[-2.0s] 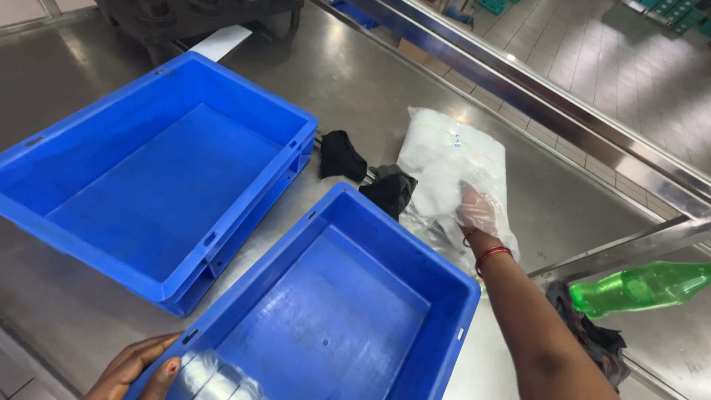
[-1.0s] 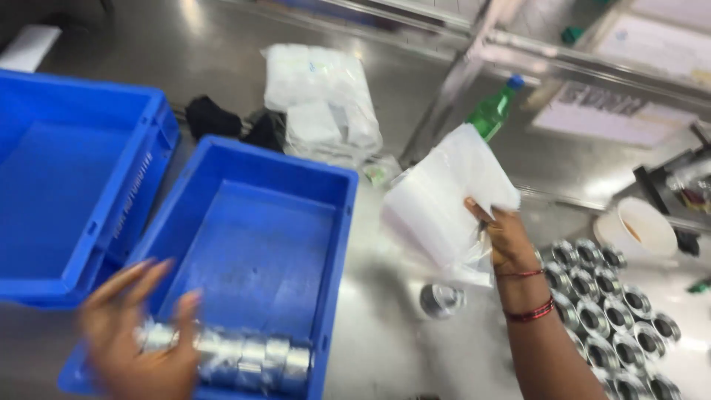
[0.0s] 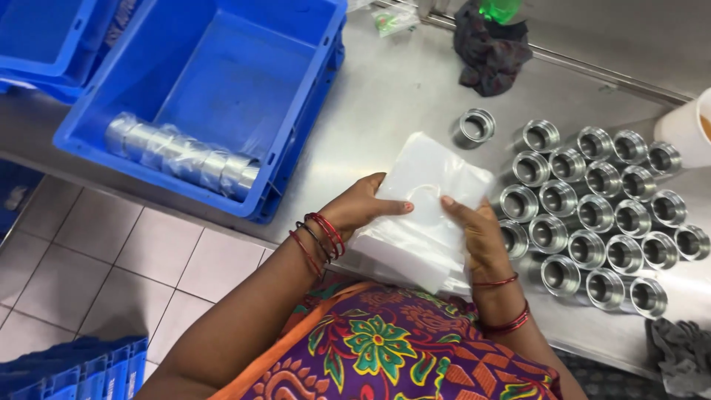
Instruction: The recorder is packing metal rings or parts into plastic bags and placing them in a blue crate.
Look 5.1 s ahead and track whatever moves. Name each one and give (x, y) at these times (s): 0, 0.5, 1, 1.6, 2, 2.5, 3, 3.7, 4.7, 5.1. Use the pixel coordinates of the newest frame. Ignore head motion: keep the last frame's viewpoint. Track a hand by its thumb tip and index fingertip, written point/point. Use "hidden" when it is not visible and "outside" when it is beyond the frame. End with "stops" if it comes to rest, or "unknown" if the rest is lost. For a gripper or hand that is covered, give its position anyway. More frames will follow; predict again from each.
stack of clear plastic bags: (424, 213) (425, 209) (426, 218) (418, 230) (416, 188) (421, 190) (434, 197) stops
shiny metal ring: (509, 239) (509, 239) (509, 239) (509, 239) (509, 239) (509, 239) (506, 252) (485, 237) (470, 182) (470, 182)
left hand: (411, 209)/(403, 189) (395, 219)/(397, 210) (389, 218)/(387, 200) (370, 239)/(374, 214) (352, 222)/(360, 225) (421, 248)/(427, 245) (452, 226)/(450, 226) (494, 230)/(497, 224) (447, 239)/(443, 241) (439, 242)/(440, 238)
right hand: (444, 201)/(452, 182) (446, 189)/(453, 164) (463, 202)/(467, 164) (438, 237)/(434, 226) (425, 242)/(408, 233) (487, 274)/(535, 239) (470, 270)/(505, 244) (453, 244)/(472, 221) (500, 222)/(544, 209) (500, 225)/(536, 202)

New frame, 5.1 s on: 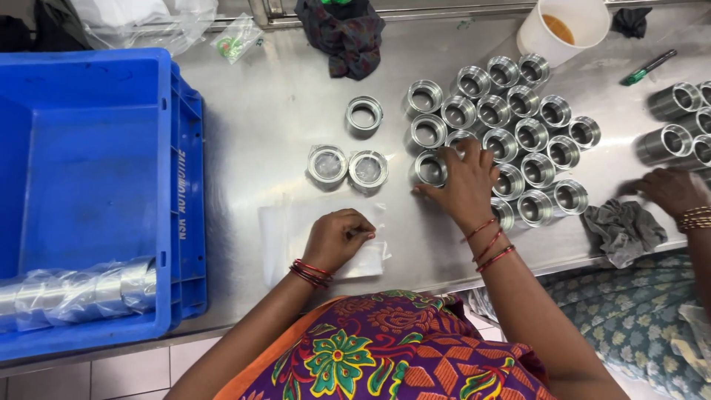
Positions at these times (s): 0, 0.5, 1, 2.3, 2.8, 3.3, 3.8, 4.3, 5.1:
shiny metal ring: (431, 169) (394, 225) (395, 214) (340, 152) stops
shiny metal ring: (363, 114) (363, 114) (363, 114) (403, 200) (389, 211) (383, 203) (378, 161) stops
shiny metal ring: (428, 130) (428, 130) (428, 130) (428, 130) (428, 130) (428, 130) (437, 136) (427, 217) (391, 218)
left hand: (372, 236)/(372, 231) (382, 229)/(382, 224) (386, 234)/(381, 216) (364, 222)/(363, 217) (390, 206)/(392, 200) (375, 213)/(365, 203) (379, 247)/(374, 236) (380, 221)/(378, 217) (374, 235)/(375, 196)
right hand: (419, 190)/(439, 155) (400, 218)/(405, 212) (393, 216)/(399, 208) (417, 213)/(399, 182) (381, 238)/(381, 192) (379, 227)/(380, 209) (409, 164)/(424, 134) (420, 223)/(429, 190) (391, 220)/(399, 210)

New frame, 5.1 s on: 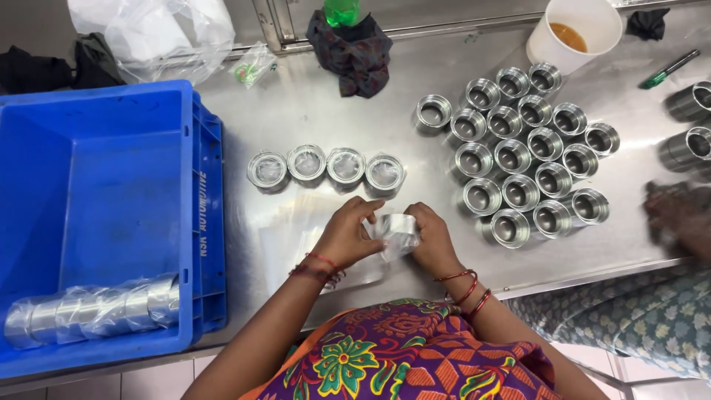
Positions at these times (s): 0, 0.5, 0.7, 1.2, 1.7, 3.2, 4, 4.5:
shiny metal ring: (398, 227) (421, 202) (389, 162) (380, 135) stops
shiny metal ring: (433, 111) (433, 111) (433, 111) (416, 201) (400, 224) (387, 147) stops
shiny metal ring: (482, 197) (482, 197) (482, 197) (482, 197) (482, 197) (431, 233) (409, 229) (385, 186)
left hand: (383, 244)/(384, 207) (382, 243)/(381, 239) (383, 254)/(382, 245) (372, 227)/(369, 224) (403, 216)/(399, 211) (408, 240)/(406, 236) (399, 239)/(397, 217) (384, 248)/(380, 249)
right hand: (401, 230)/(409, 221) (425, 217)/(426, 202) (397, 195)/(393, 161) (425, 225)/(407, 187) (387, 230)/(384, 202) (423, 234)/(433, 219) (408, 245)/(412, 227) (447, 174)/(471, 140)

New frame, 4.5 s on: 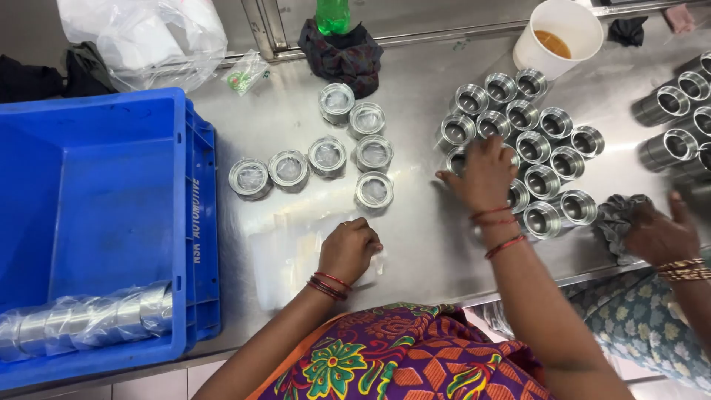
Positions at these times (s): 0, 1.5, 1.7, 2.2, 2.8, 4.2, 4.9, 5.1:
shiny metal ring: (460, 162) (416, 222) (445, 210) (412, 118) stops
shiny metal ring: (509, 224) (509, 224) (509, 224) (481, 229) (434, 244) (408, 160) stops
shiny metal ring: (458, 130) (458, 130) (458, 130) (458, 130) (458, 130) (456, 130) (413, 258) (406, 243)
left hand: (379, 246)/(376, 247) (398, 233)/(394, 219) (393, 257)/(388, 248) (403, 249)/(401, 243) (423, 226)/(425, 220) (389, 260)/(386, 261) (404, 241)/(402, 235) (398, 228)/(399, 223)
right hand: (441, 170)/(464, 135) (406, 241)/(409, 224) (441, 229)/(445, 208) (458, 242)/(495, 219) (416, 263)/(418, 214) (456, 155)/(451, 112) (426, 244)/(423, 232) (418, 253)/(413, 224)

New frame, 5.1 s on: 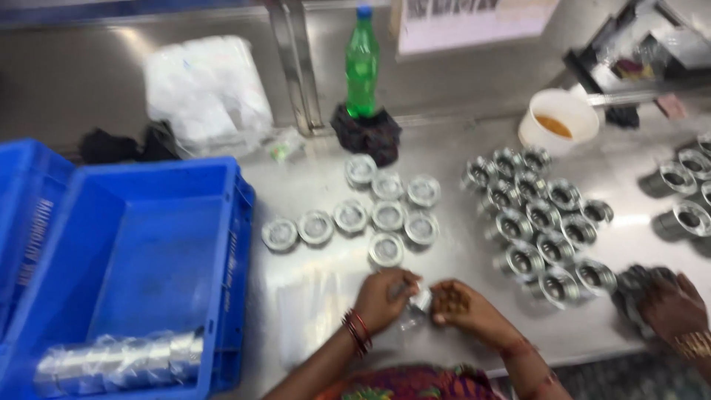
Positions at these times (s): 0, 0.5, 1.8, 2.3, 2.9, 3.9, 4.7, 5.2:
shiny metal ring: (421, 300) (404, 283) (430, 278) (435, 280) (458, 234) stops
shiny metal ring: (523, 260) (523, 260) (523, 260) (523, 260) (512, 267) (450, 303) (442, 291) (468, 265)
left hand: (415, 289)/(415, 285) (395, 289)/(393, 289) (423, 312)/(417, 276) (424, 303)/(420, 289) (403, 311)/(397, 309) (425, 301)/(424, 297) (414, 303)/(414, 293) (398, 328)/(400, 324)
right hand: (436, 318)/(430, 290) (422, 315)/(415, 285) (424, 307)/(432, 292) (427, 309)/(431, 292) (495, 285)/(516, 256) (448, 308)/(445, 296) (428, 314)/(429, 295) (464, 296)/(463, 279)

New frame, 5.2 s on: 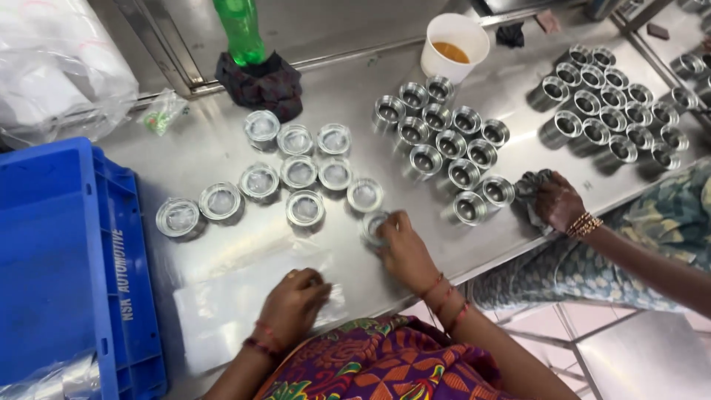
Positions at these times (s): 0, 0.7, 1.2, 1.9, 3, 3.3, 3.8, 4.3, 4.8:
shiny metal ring: (378, 228) (367, 197) stops
shiny metal ring: (469, 207) (388, 258) (358, 261) (372, 256) (384, 221) stops
shiny metal ring: (497, 191) (497, 191) (497, 191) (497, 191) (489, 190) (445, 228) (395, 283) (354, 271) (341, 283)
left hand: (324, 296)/(326, 290) (337, 270)/(335, 263) (354, 258)/(353, 255) (345, 273)/(338, 246) (352, 287)/(353, 278) (347, 268)/(345, 266) (371, 275)/(369, 273) (350, 281)/(350, 251) (355, 280)/(344, 262)
right hand: (386, 248)/(383, 232) (381, 271)/(390, 228) (349, 281)/(346, 250) (366, 263)/(370, 248) (471, 203)/(520, 184) (442, 244)/(460, 205) (375, 309)/(364, 261) (356, 269)/(367, 258) (359, 278)/(360, 262)

